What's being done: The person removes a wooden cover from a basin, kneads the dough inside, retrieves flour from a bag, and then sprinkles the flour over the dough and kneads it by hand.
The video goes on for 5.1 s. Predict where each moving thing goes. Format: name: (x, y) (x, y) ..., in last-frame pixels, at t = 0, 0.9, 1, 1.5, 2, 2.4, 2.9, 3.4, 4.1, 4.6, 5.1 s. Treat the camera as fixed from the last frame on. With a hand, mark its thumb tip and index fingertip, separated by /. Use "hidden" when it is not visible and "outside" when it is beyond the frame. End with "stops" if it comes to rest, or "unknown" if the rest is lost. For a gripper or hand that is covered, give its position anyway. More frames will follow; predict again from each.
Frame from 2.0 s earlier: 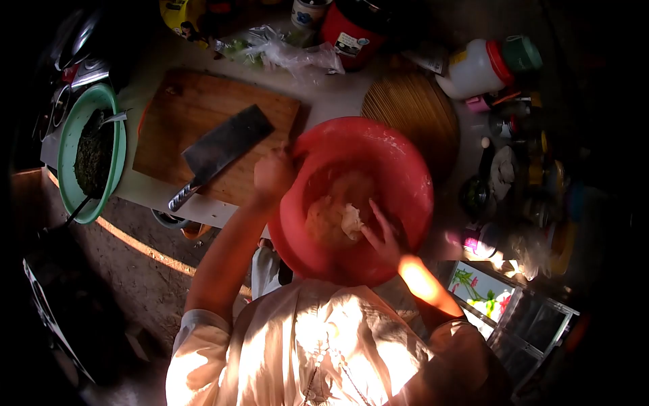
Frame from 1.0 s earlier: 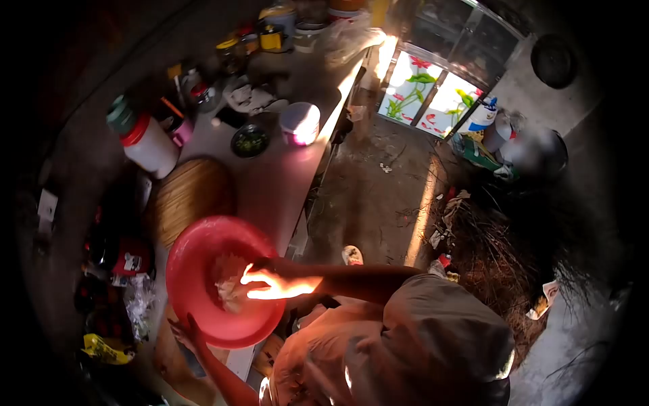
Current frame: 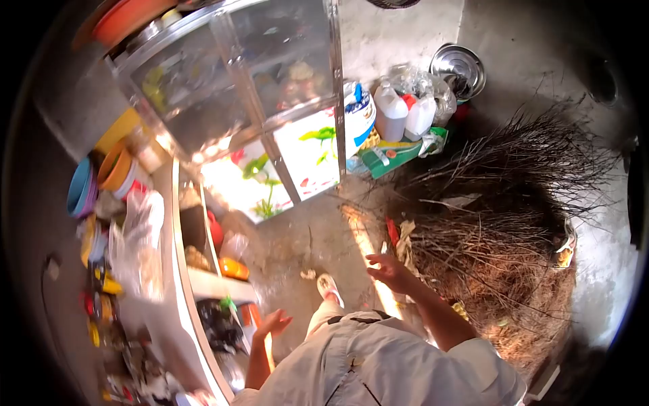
white flour bag with blue print: (358, 118) (351, 97) (350, 100) (354, 90) (355, 84) (353, 90) (354, 82) (351, 87) (355, 81) stops
left hand: (291, 319)/(284, 311) (356, 104)/(355, 106) (362, 95)/(361, 97) (363, 80)/(360, 81) (359, 68)/(358, 63) (372, 92)/(370, 91) (364, 83)/(357, 79) (356, 88)/(356, 88) (363, 86)/(362, 84) stops
right hand: (367, 269)/(368, 253) (352, 93)/(351, 98) (349, 93)/(347, 97) (360, 72)/(358, 75) (381, 75)/(380, 77) (370, 58)/(370, 60) (352, 78)/(352, 80) (347, 91)/(347, 94) unknown

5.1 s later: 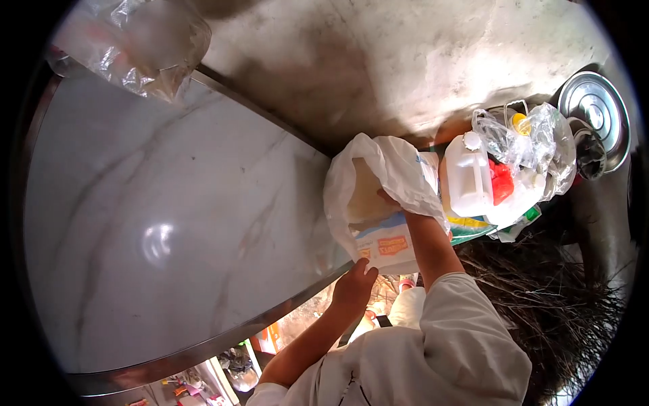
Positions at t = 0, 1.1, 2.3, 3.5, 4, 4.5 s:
white flour bag with blue print: (383, 201) (376, 202) (358, 206) (380, 192) (386, 185) (388, 184)
gourd scoop of flour: hidden (379, 197) (377, 228) (366, 302) stops
left hand: (370, 280)/(373, 273) (361, 279)/(358, 269) (374, 278)/(351, 247) (353, 337)/(342, 310) (349, 334)/(340, 310) (355, 331)/(348, 308)

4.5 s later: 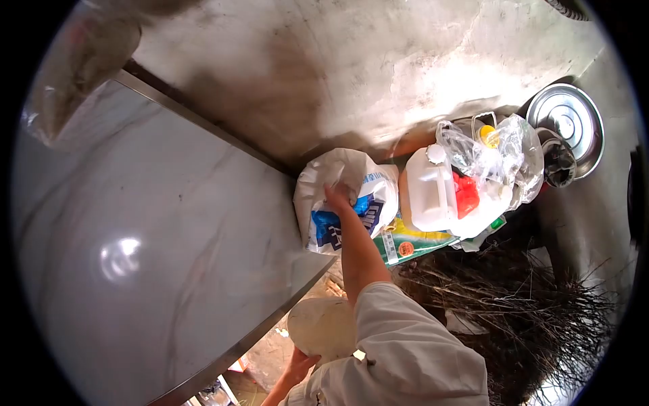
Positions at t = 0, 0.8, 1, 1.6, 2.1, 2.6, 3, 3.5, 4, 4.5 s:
gourd scoop of flour: (322, 328) (303, 381) outside outside outside outside outside outside outside outside
left hand: (320, 358)/(310, 334) outside/(286, 390) outside outside outside outside outside outside outside outside
right hand: (325, 186)/(335, 182) (391, 332)/(382, 333) (321, 399)/(318, 393) outside outside outside outside outside outside outside

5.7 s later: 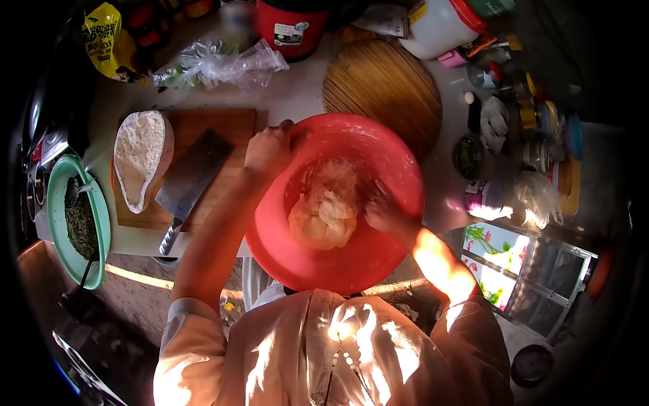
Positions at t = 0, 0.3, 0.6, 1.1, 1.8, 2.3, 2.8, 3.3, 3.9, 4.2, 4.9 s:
right hand: (365, 213)/(358, 189) (361, 194)/(345, 176) (333, 187)/(316, 178) (351, 190)/(341, 178) (349, 196)/(341, 179) (340, 193)/(326, 183) (341, 193)/(327, 181) (361, 234)/(364, 213) (363, 217)/(346, 197) (344, 205)/(323, 188) (377, 222)/(374, 207)

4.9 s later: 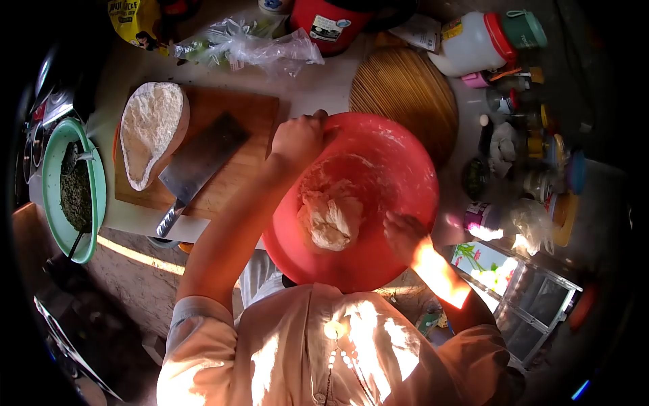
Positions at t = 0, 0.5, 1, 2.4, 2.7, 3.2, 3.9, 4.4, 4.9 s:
lump of dough: (331, 217) (329, 214) (327, 220) (334, 228) (345, 226) (336, 232) (323, 216) (324, 211) (327, 218)
left hand: (336, 132)/(316, 124) (336, 131)/(316, 123) (338, 134)/(318, 125) (344, 136)/(329, 121) (296, 179)/(270, 149) (290, 154)/(282, 142) (305, 148)/(286, 146) (322, 143)/(303, 139) (317, 142)/(299, 138)
right hand: (385, 230)/(383, 216) (357, 211)/(340, 193) (363, 207)/(352, 200) (361, 256)/(353, 245) (369, 235)/(375, 202) (341, 232)/(342, 213) (345, 181)/(339, 174) (314, 167)/(318, 165) (312, 249)/(314, 245)

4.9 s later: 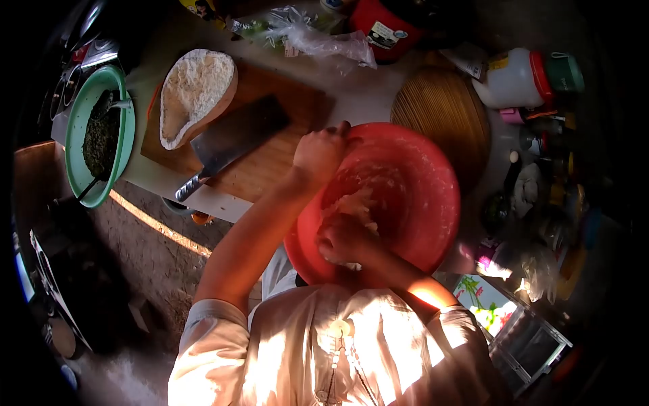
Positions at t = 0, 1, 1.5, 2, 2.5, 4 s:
lump of dough: (350, 218) (369, 225) (377, 228) (373, 228) (365, 247) (346, 255)
left hand: (357, 141)/(340, 134) (366, 137)/(349, 128) (369, 134)/(351, 126) (370, 133)/(352, 126) (372, 135)/(354, 127) (353, 133)/(337, 124)
right hand: (328, 245)/(331, 242) (375, 247)/(373, 242) (401, 198)/(390, 185) (391, 205)/(369, 195) (358, 235)/(341, 232) (324, 242)/(332, 239)

